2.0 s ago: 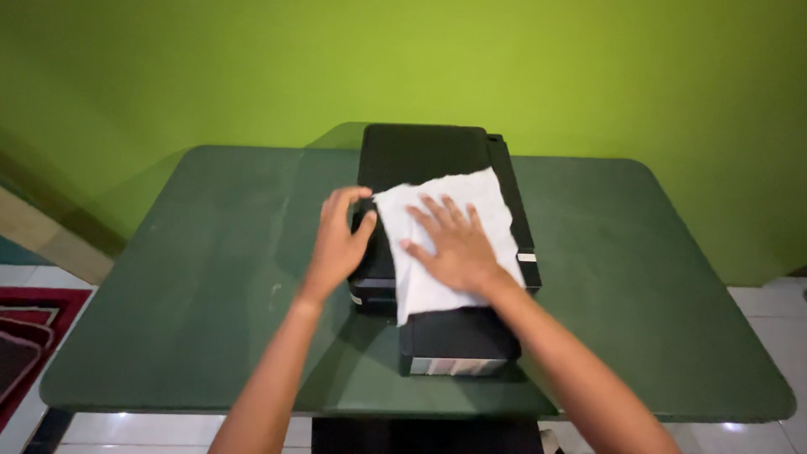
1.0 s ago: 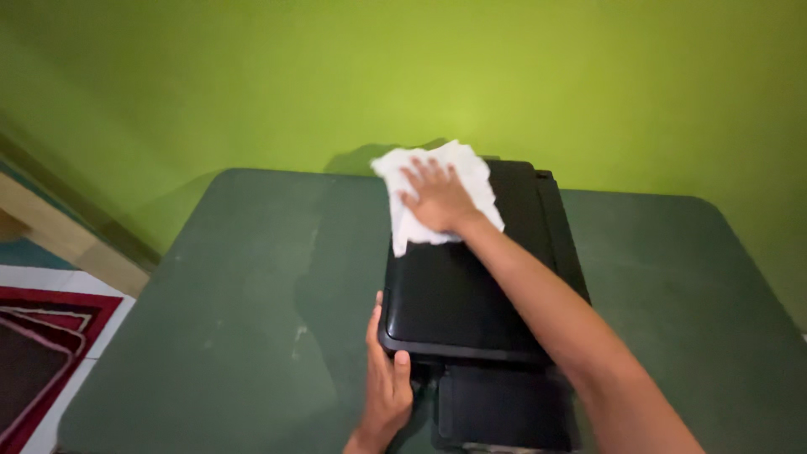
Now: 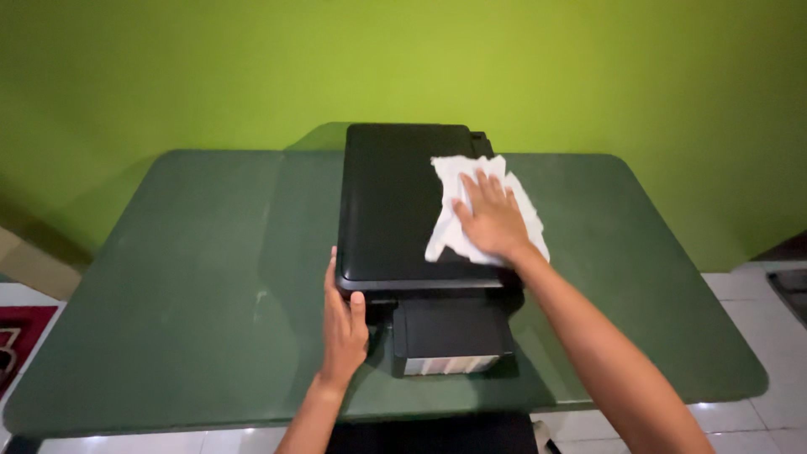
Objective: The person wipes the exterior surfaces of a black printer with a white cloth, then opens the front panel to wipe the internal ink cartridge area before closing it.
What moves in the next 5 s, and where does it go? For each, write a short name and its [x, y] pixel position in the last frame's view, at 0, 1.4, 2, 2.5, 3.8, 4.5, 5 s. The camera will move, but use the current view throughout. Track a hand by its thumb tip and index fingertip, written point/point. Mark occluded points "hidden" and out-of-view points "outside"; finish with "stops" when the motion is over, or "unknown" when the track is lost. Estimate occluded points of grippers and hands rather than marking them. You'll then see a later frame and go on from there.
white cloth: [485, 212] [477, 245] [435, 261] [384, 251] [443, 266] [434, 314] [472, 313]
left hand: [355, 291]/[334, 255] [349, 294]/[327, 260] [334, 296]/[330, 258] [303, 301]/[331, 272] [310, 295]/[335, 261] [311, 291]/[335, 259] [323, 291]/[341, 260]
right hand: [454, 202]/[465, 174] [468, 241]/[470, 207] [407, 307]/[382, 256] [352, 305]/[324, 255] [414, 285]/[395, 246] [404, 366]/[376, 323] [467, 375]/[432, 319]

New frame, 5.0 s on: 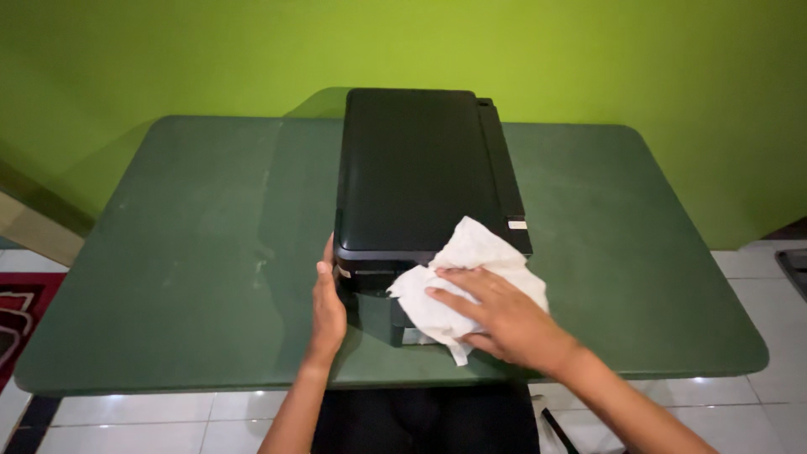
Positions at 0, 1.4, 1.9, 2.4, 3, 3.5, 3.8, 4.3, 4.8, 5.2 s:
white cloth: [467, 285] [447, 301] [493, 309] [497, 321] [473, 297] [503, 303] [502, 325] [532, 320] [503, 326] [480, 323]
black ink tank lid with inner label: [445, 301] [445, 301] [445, 301] [445, 301] [445, 301] [445, 301] [445, 301] [458, 297] [452, 348] [454, 355]
left hand: [320, 263]/[339, 234] [320, 260]/[339, 234] [333, 268]/[340, 238] [390, 312]/[390, 277] [398, 317]/[395, 284] [398, 314]/[392, 276] [411, 312]/[407, 277] [434, 322]/[420, 274] [425, 358]/[396, 341] [439, 376]/[433, 348]
right hand: [461, 345]/[427, 290] [436, 342]/[392, 281] [467, 334]/[502, 276] [484, 339]/[509, 298] [409, 326]/[399, 278] [478, 317]/[485, 276] [496, 336]/[503, 307] [567, 327]/[539, 310] [533, 362]/[505, 327] [453, 394]/[442, 337]

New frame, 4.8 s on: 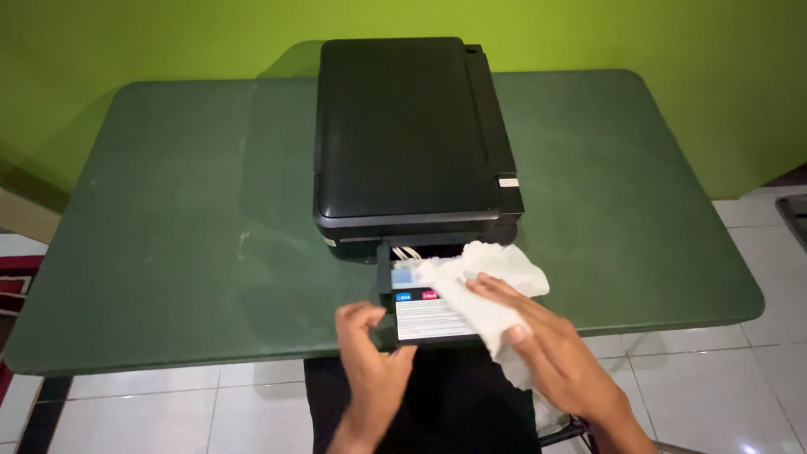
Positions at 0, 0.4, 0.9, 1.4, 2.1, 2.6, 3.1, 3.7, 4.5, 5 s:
white cloth: [492, 293] [468, 291] [464, 295] [462, 298] [433, 293] [409, 294] [436, 295] [634, 311] [490, 344] [502, 365]
printer ink tank unit: [435, 272] [435, 272] [435, 272] [435, 272] [435, 272] [435, 272] [435, 272] [435, 272] [452, 278] [448, 298]
left hand: [412, 327]/[380, 311] [427, 343]/[421, 316] [424, 336]/[417, 311] [417, 356]/[414, 302] [410, 334]/[406, 308] [407, 333]/[409, 317] [404, 336]/[411, 311] [358, 303]/[374, 296] [394, 283]/[385, 264] [398, 325]/[376, 281]
right hand: [522, 330]/[494, 294] [439, 364]/[428, 307] [450, 369]/[431, 313] [441, 368]/[423, 324] [425, 311]/[404, 266] [403, 305]/[376, 275] [474, 315]/[442, 274] [653, 294]/[628, 273] [501, 292]/[503, 277] [502, 330]/[510, 298]

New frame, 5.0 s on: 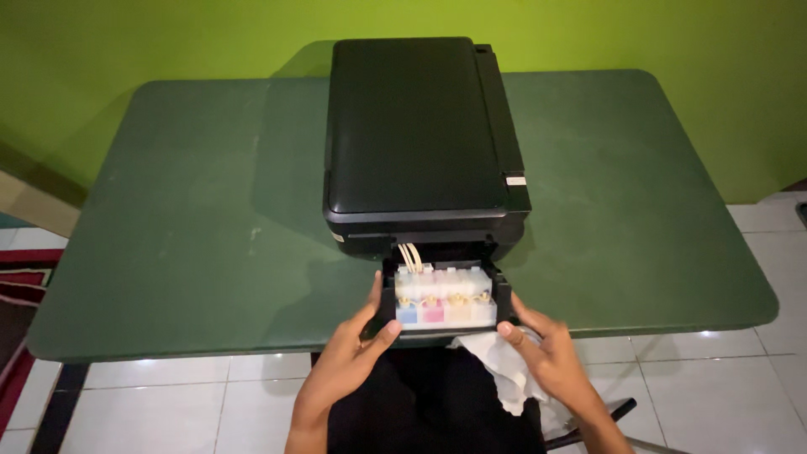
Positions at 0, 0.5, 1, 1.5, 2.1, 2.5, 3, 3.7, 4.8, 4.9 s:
white cloth: [502, 363] [498, 364] [524, 364] [481, 269] [456, 302] [457, 306] [463, 305] [461, 301] [424, 265] [448, 263]
printer ink tank unit: [444, 294] [440, 294] [439, 292] [435, 294] [423, 284] [423, 284] [423, 284] [423, 284] [433, 295] [434, 293]
black ink tank lid with inner label: [438, 326] [435, 345] [434, 354] stops
left hand: [396, 321]/[376, 277] [397, 336]/[376, 283] [398, 341]/[374, 276] [395, 350]/[360, 269] [449, 302]/[444, 290] [426, 292]/[421, 284] [436, 287]/[425, 261] [430, 353]/[438, 339] [399, 314]/[383, 264] [399, 313]/[383, 263]
right hand: [503, 328]/[511, 296] [491, 336]/[500, 293] [513, 324]/[514, 305] [485, 287]/[500, 257] [508, 297]/[499, 287] [493, 291]/[492, 291] [520, 273]/[520, 256] [539, 308]/[528, 285] [446, 295]/[428, 261] [468, 290]/[455, 255]

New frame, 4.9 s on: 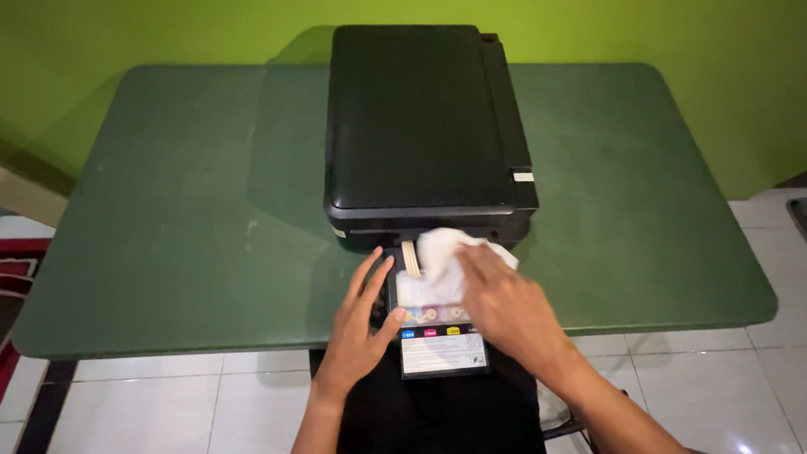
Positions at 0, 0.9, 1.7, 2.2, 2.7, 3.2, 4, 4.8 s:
white cloth: [454, 260] [447, 258] [421, 257] [363, 291] [440, 293] [393, 287] [443, 295] [423, 316]
left hand: [405, 310]/[388, 259] [402, 308]/[385, 260] [400, 308]/[373, 257] [394, 321]/[389, 281] [408, 328]/[390, 256] [412, 323]/[390, 263] [413, 331]/[391, 261] [406, 330]/[391, 260]
right hand: [475, 287]/[461, 252] [458, 283]/[445, 260] [451, 291]/[437, 270] [395, 322]/[381, 289] [457, 332]/[447, 310] [419, 310]/[405, 285] [471, 305]/[449, 284] [430, 323]/[409, 294]

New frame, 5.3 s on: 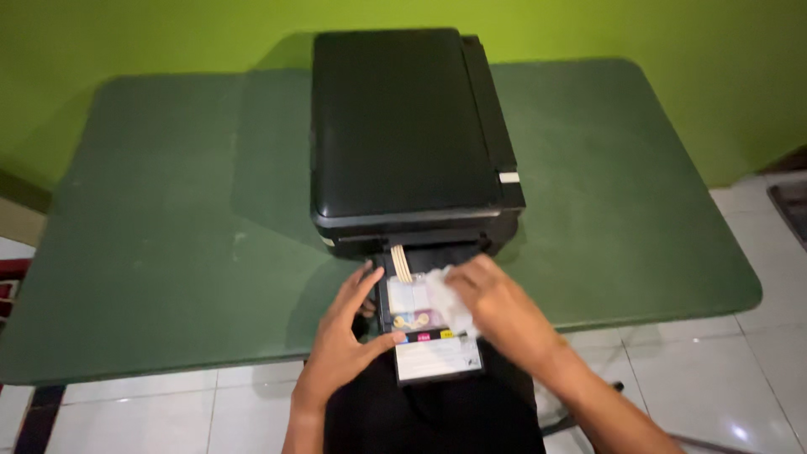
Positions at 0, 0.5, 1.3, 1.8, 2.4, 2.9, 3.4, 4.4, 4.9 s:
white cloth: [450, 298] [456, 303] [329, 214] [479, 223] [430, 265] [485, 288] [425, 301] [419, 326] [457, 316]
right hand: [468, 309]/[445, 287] [471, 312]/[452, 295] [337, 241]/[307, 218] [493, 240]/[464, 226] [430, 296]/[407, 263] [472, 311]/[463, 297] [409, 334]/[396, 312] [410, 350]/[397, 328] [465, 336]/[452, 314]

